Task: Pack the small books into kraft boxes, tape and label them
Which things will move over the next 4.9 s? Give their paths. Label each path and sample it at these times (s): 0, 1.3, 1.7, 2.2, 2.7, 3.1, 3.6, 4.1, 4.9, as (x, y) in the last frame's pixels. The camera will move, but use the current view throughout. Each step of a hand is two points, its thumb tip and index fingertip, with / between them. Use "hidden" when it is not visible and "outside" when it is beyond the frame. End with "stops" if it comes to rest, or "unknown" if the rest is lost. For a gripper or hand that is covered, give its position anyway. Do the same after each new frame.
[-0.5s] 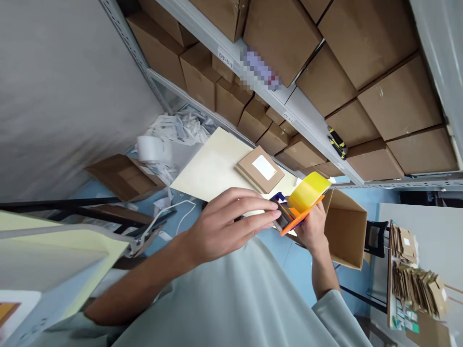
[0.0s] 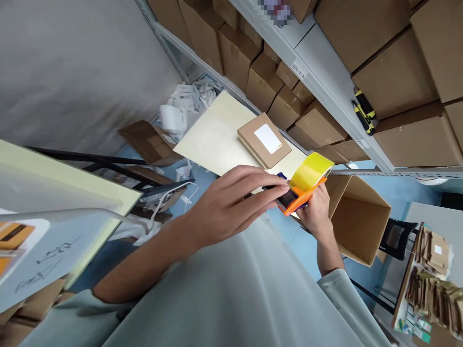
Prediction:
orange and blue tape dispenser: (304, 185) (289, 188) (287, 185) (285, 183) (286, 185) (279, 189) (277, 193) (301, 197) (278, 193)
small kraft box with white label: (264, 141) (264, 141) (264, 141) (264, 141) (261, 139) (279, 147) (282, 149) (289, 161) (281, 169)
left hand: (275, 209)/(289, 193) (251, 174)/(251, 175) (254, 164)/(255, 164) (257, 159)/(256, 155) (271, 160)/(267, 158) (269, 162)/(262, 152) (290, 172)/(291, 162) (287, 189)/(289, 180) (296, 184)/(296, 180)
right hand: (293, 195)/(294, 198) (287, 196)/(293, 194) (284, 190)/(290, 185) (281, 188)/(288, 184) (281, 190)/(287, 188) (273, 194)/(278, 194) (270, 199)/(275, 197) (294, 202)/(299, 201) (270, 196)/(271, 194)

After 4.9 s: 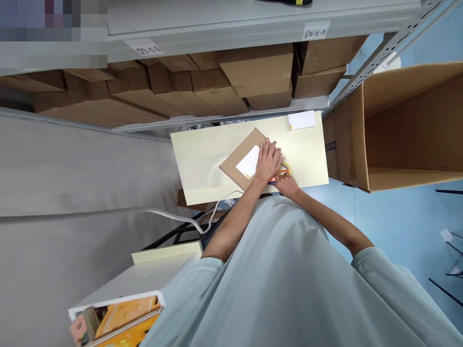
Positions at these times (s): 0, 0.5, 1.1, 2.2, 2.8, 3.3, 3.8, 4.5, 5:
orange and blue tape dispenser: (281, 173) (317, 174) (284, 168) (285, 160) (283, 173) (301, 176) (304, 160) (305, 133) outside
small kraft box with white label: (247, 160) (249, 161) (240, 168) (249, 168) (246, 167) (246, 164) (249, 167) (246, 168) (238, 173)
left hand: (286, 155)/(285, 150) (285, 162)/(286, 159) (275, 178)/(275, 170) (275, 194)/(275, 191) (271, 157)/(272, 148) (274, 165)/(280, 156) (278, 172)/(284, 164) (285, 163)/(283, 145) (204, 38)/outside
right hand: (274, 183)/(276, 179) (313, 183)/(318, 177) (283, 177)/(283, 171) (287, 167)/(288, 162) (279, 180)/(282, 176) (299, 185)/(302, 177) (299, 167)/(306, 161) (299, 139)/(311, 134) outside

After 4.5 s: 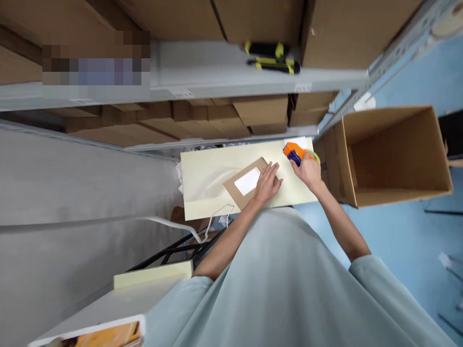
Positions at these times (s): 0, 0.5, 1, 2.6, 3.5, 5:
orange and blue tape dispenser: (298, 155) (211, 52) (204, 56) (213, 57) stops
small kraft box with white label: (248, 183) (241, 187) (241, 187) (254, 170) (250, 196) (360, 167)
left hand: (281, 179)/(280, 165) (229, 96)/(209, 55) (228, 122)/(219, 100) (248, 194)/(246, 192) (236, 193)/(236, 196) (352, 164)/(339, 156)
right hand: (293, 160)/(303, 156) (215, 67)/(218, 51) (207, 60)/(208, 50) unknown

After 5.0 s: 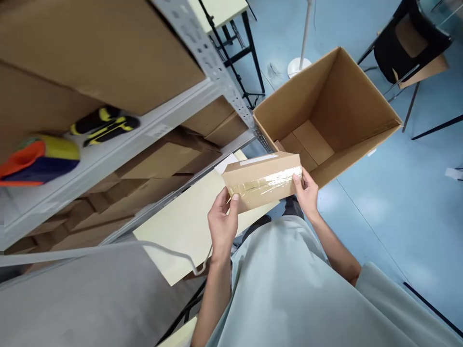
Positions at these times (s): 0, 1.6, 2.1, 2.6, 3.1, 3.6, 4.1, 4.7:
small kraft box with white label: (263, 180) (292, 167) (292, 159) (284, 146) hidden hidden hidden hidden
left hand: (237, 193)/(233, 183) (287, 164)/(284, 159) (296, 161)/(294, 160) (295, 147)/(299, 144) (213, 235)/(212, 228) (216, 245)/(214, 234) (201, 258)/(200, 248) outside

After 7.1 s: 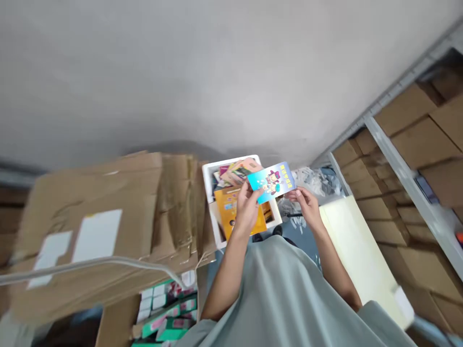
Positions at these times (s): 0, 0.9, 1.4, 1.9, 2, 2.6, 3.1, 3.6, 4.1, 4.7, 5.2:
small blue cartoon book: (272, 182) (399, 269) (423, 281) (406, 262) (402, 258) (403, 249) (419, 263) (412, 266) (423, 271) (411, 268) (418, 261)
left hand: (261, 187)/(258, 178) (414, 266)/(402, 263) (445, 284)/(430, 279) (420, 256)/(407, 254) (414, 250)/(403, 250) (417, 243)/(404, 242) (431, 263)/(424, 253) (432, 267)/(419, 263) (442, 284)/(437, 281) (432, 268)/(415, 264) (436, 279)/(433, 274)
right hand: (294, 190)/(286, 189) (441, 291)/(425, 282) outside/(449, 298) (441, 279)/(429, 274) (437, 273)/(425, 269) (439, 269)/(432, 268) (453, 273)/(431, 274) (450, 282)/(434, 276) (452, 284)/(433, 275) (448, 281)/(425, 273) (436, 269)/(426, 265)

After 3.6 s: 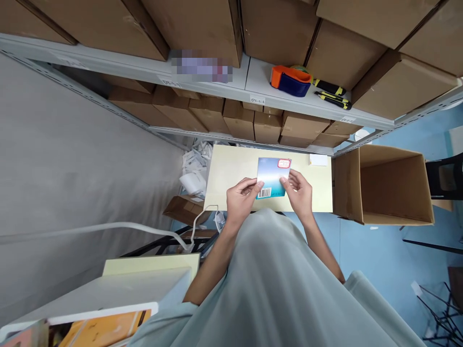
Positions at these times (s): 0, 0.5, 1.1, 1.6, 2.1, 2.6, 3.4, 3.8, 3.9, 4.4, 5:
small blue cartoon book: (273, 178) (279, 175) (271, 182) (267, 170) (268, 180) (263, 171) (269, 181) (265, 175) (266, 172) (273, 181) (262, 174)
left hand: (265, 182)/(263, 183) (278, 192)/(280, 186) (264, 184)/(261, 188) (274, 191)/(273, 184) (259, 184)/(257, 184) (256, 180)/(255, 179) (262, 185)/(259, 187) (258, 180)/(256, 182) (261, 181)/(260, 181) (261, 184)/(257, 173) (255, 179)/(257, 183)
right hand: (283, 177)/(283, 172) (282, 181)/(278, 179) (280, 181)/(276, 180) (263, 185)/(266, 179) (273, 178)/(273, 181) (268, 187)/(267, 176) (276, 180)/(274, 178) (286, 178)/(286, 167) (273, 185)/(271, 174) (278, 180)/(278, 183) (285, 181)/(284, 169)

